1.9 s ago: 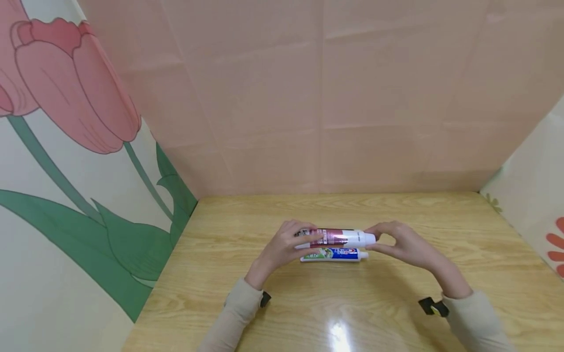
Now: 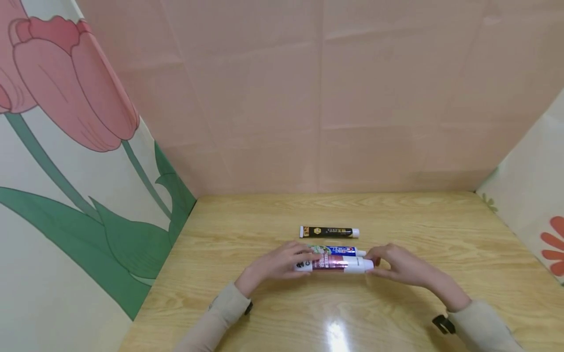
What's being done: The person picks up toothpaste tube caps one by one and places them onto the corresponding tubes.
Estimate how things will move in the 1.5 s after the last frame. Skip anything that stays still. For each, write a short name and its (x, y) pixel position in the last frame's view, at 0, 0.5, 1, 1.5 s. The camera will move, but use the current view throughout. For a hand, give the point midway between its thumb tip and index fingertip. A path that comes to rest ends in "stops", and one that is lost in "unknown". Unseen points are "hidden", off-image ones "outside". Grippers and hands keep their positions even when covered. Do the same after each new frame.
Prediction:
white and magenta toothpaste tube: (334, 264) (334, 271) (335, 274) (334, 277)
left hand: (326, 267) (325, 276) (325, 279) (325, 281)
right hand: (377, 270) (377, 276) (378, 279) (378, 282)

